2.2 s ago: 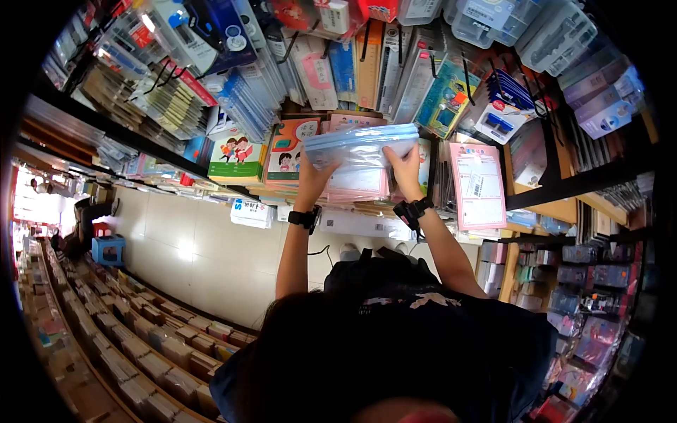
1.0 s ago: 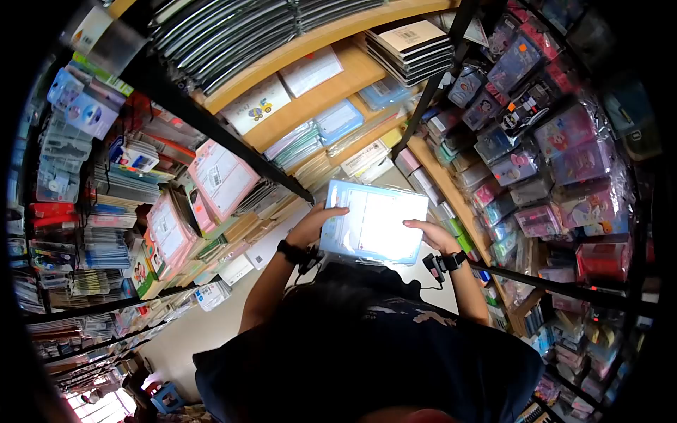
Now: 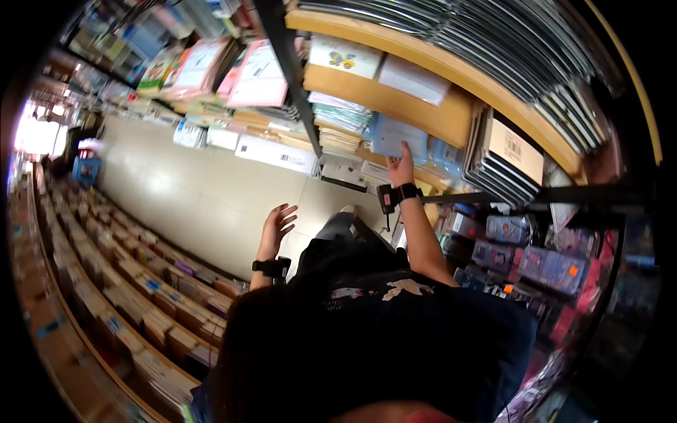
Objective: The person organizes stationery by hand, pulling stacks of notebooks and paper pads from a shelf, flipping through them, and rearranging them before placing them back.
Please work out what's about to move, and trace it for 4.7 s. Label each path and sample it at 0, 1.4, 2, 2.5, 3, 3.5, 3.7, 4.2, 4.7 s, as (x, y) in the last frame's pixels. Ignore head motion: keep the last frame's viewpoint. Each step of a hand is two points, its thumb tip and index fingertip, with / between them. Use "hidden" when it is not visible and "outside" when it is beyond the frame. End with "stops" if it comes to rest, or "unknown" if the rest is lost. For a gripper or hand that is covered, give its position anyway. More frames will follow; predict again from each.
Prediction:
blue wrapped paper pads: (399, 139) (384, 136) stops
pink wrapped paper pad: (260, 76) (259, 77) (217, 106) (200, 92) (203, 83) (221, 75) (222, 74) (209, 76) (204, 83)
stack of pink paper pads: (199, 67) (199, 67) (199, 67) (199, 67) (177, 83) (186, 79) (185, 80) (189, 80) (186, 75)
left hand: (283, 205)/(294, 202) (227, 101)/(233, 104) (211, 134)/(216, 136) (182, 88)/(167, 89) (173, 104)/(172, 105) (180, 100)/(172, 89) (179, 101)/(174, 90) (180, 87)/(179, 94) (182, 94)/(179, 91)
right hand: (402, 143)/(399, 141) (270, 99)/(266, 116) (216, 114)/(222, 115) (203, 97)/(206, 104) (211, 86)/(217, 85) (216, 78)/(228, 77) (217, 76)/(229, 75) (209, 73)/(219, 76) (205, 96)/(210, 90)

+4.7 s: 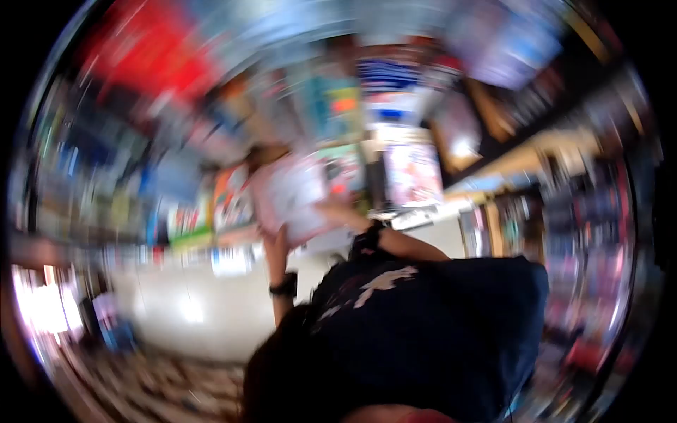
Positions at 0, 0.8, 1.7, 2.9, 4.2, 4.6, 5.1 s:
pink wrapped paper pad: (295, 198) (281, 183) (293, 221) (269, 171) (276, 179) (278, 173) (289, 211)
stack of pink paper pads: (264, 196) hidden (262, 227) (274, 154) (269, 153) (271, 151) (284, 206)
left hand: (284, 222)/(268, 219) (264, 225)/(259, 202) (286, 250)/(270, 240) (264, 204)/(240, 189) (270, 186)/(245, 166) (277, 191)/(247, 170) (292, 226)/(270, 206)
right hand: (317, 213)/(315, 204) (301, 205)/(304, 200) (300, 201)/(299, 204) (289, 178)/(294, 168) (284, 177)/(287, 147) (286, 184)/(294, 154) (300, 215)/(309, 187)

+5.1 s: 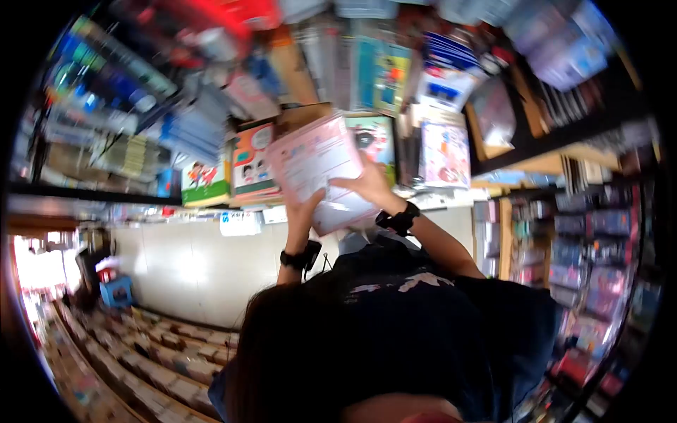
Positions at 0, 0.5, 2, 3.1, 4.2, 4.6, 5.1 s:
pink wrapped paper pad: (323, 174) (430, 244) hidden (494, 168) (519, 174) stops
stack of pink paper pads: (315, 169) (425, 237) hidden (494, 174) (517, 179) stops
pink cartoon-cover notebook: (445, 154) (445, 154) (445, 154) (426, 154) (415, 154) (462, 176) (511, 233)
left hand: (324, 190)/(301, 167) (435, 260)/(418, 242) (489, 203)/(480, 198) (426, 165)/(399, 172) (422, 165)/(403, 164) (467, 186)/(447, 182) (510, 245)/(502, 242)
right hand: (335, 180)/(345, 153) (458, 251)/(454, 228) (517, 142)/(514, 139) (509, 153)/(508, 147) (524, 205)/(525, 193) (525, 211)/(522, 205) (526, 234)/(514, 227)

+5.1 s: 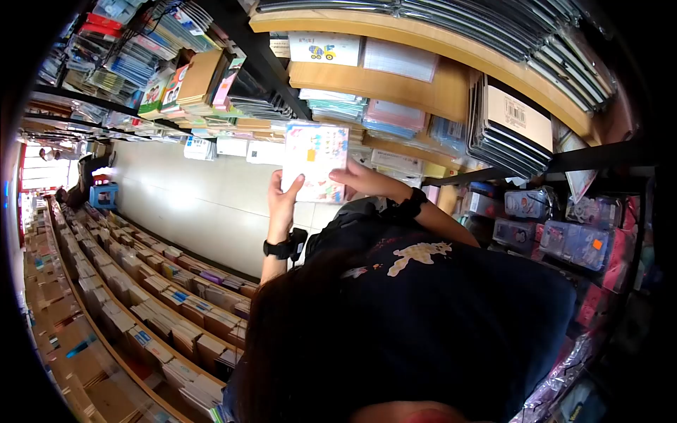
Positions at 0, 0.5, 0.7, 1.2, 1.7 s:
pink cartoon-cover notebook: (315, 163) (393, 125) (393, 115) (385, 113) (393, 116)
left hand: (300, 173)/(293, 168) (372, 146)/(369, 143) (369, 157)/(368, 153) (339, 178)/(342, 180) (316, 220)/(312, 222)
right hand: (337, 170)/(331, 161) (408, 127)/(406, 122) (409, 108)/(409, 105) (402, 94)/(406, 87) (382, 148)/(388, 128)

